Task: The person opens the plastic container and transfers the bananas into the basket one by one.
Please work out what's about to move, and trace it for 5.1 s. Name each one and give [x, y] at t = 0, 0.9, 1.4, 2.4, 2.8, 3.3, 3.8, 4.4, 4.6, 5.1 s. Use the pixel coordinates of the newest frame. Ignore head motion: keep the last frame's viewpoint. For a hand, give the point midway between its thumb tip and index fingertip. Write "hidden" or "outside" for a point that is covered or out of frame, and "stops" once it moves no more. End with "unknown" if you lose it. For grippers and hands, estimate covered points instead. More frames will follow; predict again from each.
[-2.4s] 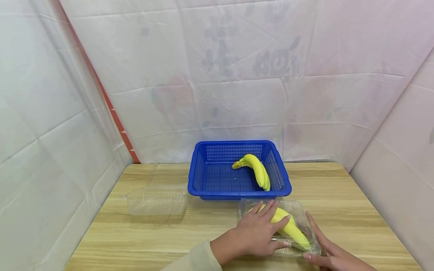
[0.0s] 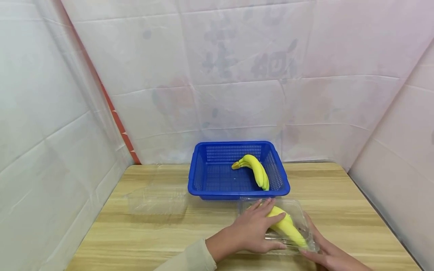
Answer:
left hand: [293, 233] [273, 230] stops

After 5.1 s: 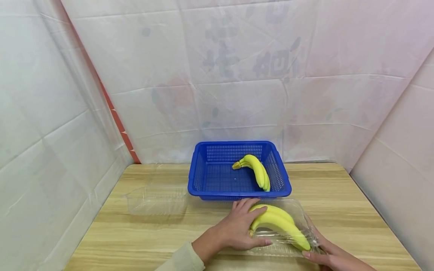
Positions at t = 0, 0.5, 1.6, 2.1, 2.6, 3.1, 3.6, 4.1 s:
left hand: [276, 226] [276, 226] [276, 230] [276, 219] [277, 199] [273, 187] [271, 185] [267, 187]
right hand: [309, 234] [310, 235] [312, 233] [314, 237] [317, 238] [319, 242] stops

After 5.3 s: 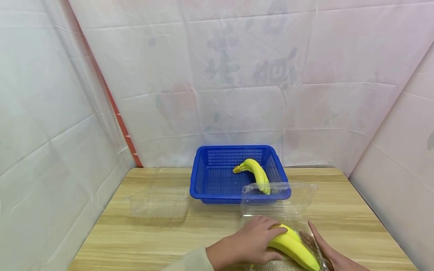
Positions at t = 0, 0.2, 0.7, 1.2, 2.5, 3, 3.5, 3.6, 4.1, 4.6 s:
yellow banana bunch: [281, 237] [281, 237] [282, 237] [282, 237] [277, 228] [275, 227] [264, 221] [263, 221] [254, 219] [246, 216]
left hand: [292, 247] [290, 243] [290, 242] [291, 242] [281, 229] [277, 228] [266, 223] [265, 223] [257, 221] [250, 218]

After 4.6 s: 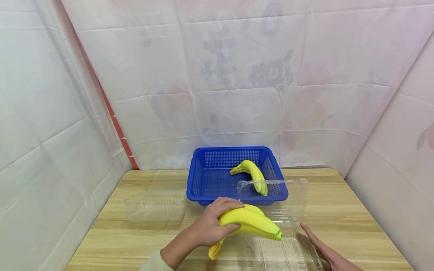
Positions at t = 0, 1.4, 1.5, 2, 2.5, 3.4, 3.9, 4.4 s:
yellow banana bunch: [243, 218] [222, 205] [220, 204] [213, 186] [217, 167] [223, 169] [224, 178] [223, 179]
left hand: [248, 219] [224, 204] [222, 202] [213, 187] [216, 169] [224, 169] [225, 176] [227, 179]

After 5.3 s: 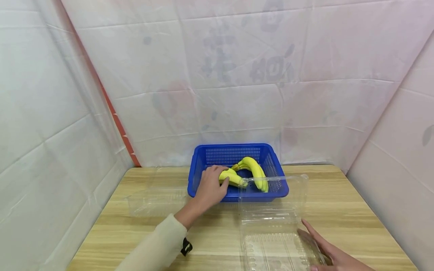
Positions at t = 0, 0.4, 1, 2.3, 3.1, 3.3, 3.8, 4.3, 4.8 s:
clear plastic clamshell container: [275, 226] [275, 225] [276, 225] [298, 227] [319, 223] [321, 221] stops
left hand: [233, 175] [237, 205] [254, 235] [277, 232] [302, 225] [303, 223] [303, 219] [300, 215] [297, 213]
right hand: [313, 242] [315, 243] [311, 237] [332, 237] [358, 231] [357, 227] [359, 220] [363, 215] [355, 218]

